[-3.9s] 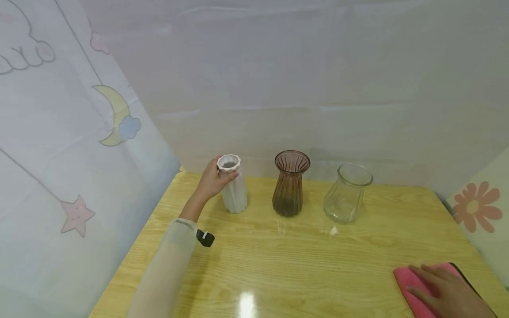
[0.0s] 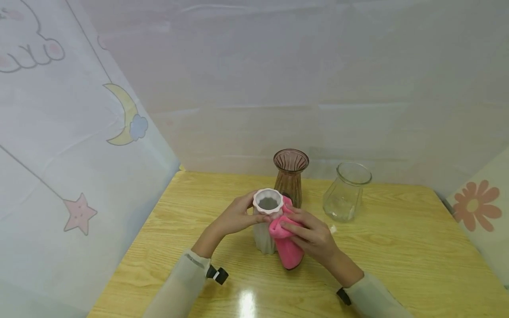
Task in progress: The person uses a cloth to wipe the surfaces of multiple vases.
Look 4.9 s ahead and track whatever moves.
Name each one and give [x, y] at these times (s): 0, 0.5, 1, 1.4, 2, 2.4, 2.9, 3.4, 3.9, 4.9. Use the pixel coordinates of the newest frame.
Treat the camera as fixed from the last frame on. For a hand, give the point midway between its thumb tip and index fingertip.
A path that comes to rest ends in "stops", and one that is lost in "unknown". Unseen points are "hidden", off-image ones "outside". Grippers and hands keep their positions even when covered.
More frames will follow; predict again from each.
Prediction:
pink cloth with black trim: [287, 238] [293, 251] [297, 251] [294, 237] [290, 241] [294, 256] [294, 237] [288, 242] [290, 254] [280, 243]
left hand: [277, 207] [275, 208] [274, 205] [276, 205] [275, 207] [274, 205] [276, 205] [275, 206] [273, 203] [269, 199]
right hand: [290, 233] [289, 243] [295, 239] [295, 230] [290, 233] [288, 245] [294, 231] [288, 236] [287, 242] [282, 234]

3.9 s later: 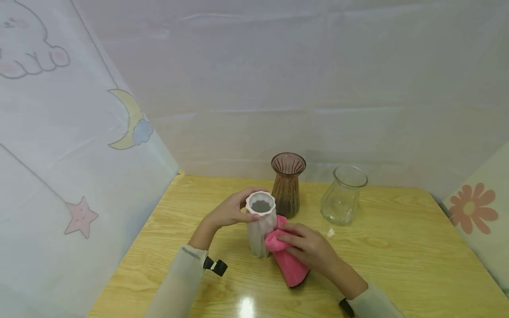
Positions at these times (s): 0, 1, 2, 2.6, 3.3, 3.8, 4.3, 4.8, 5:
pink cloth with black trim: [288, 255] [278, 244] [277, 236] [275, 242] [283, 259] [277, 235] [274, 242] [278, 260] [282, 266]
left hand: [271, 205] [267, 201] [265, 200] [264, 201] [262, 200] stops
right hand: [284, 243] [279, 235] [278, 224] [277, 233] [276, 246] [275, 225] [274, 233] [270, 248] [271, 253]

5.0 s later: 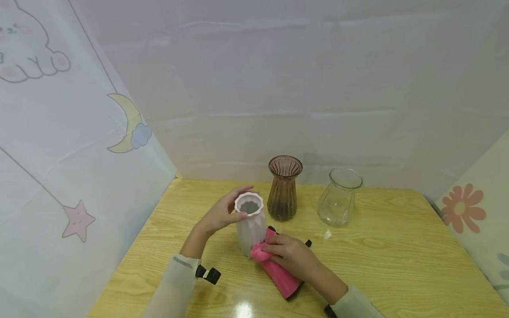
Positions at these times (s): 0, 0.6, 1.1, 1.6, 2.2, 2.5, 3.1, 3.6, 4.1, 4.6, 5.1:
pink cloth with black trim: [280, 267] [270, 238] [270, 245] [274, 260] [274, 242] [270, 239] [271, 253] [279, 265] [270, 239] [269, 248] [277, 264]
right hand: [269, 254] [269, 227] [269, 235] [268, 248] [272, 231] [268, 227] [268, 242] [271, 251] [267, 228] [266, 237] [267, 251]

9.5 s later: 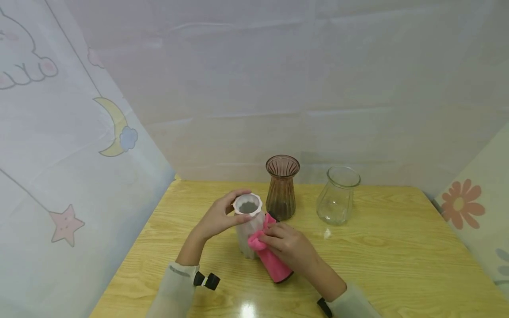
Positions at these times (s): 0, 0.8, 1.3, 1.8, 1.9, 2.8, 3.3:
pink cloth with black trim: hidden [275, 249] [269, 243] [270, 257] [271, 260] [269, 242] [271, 253]

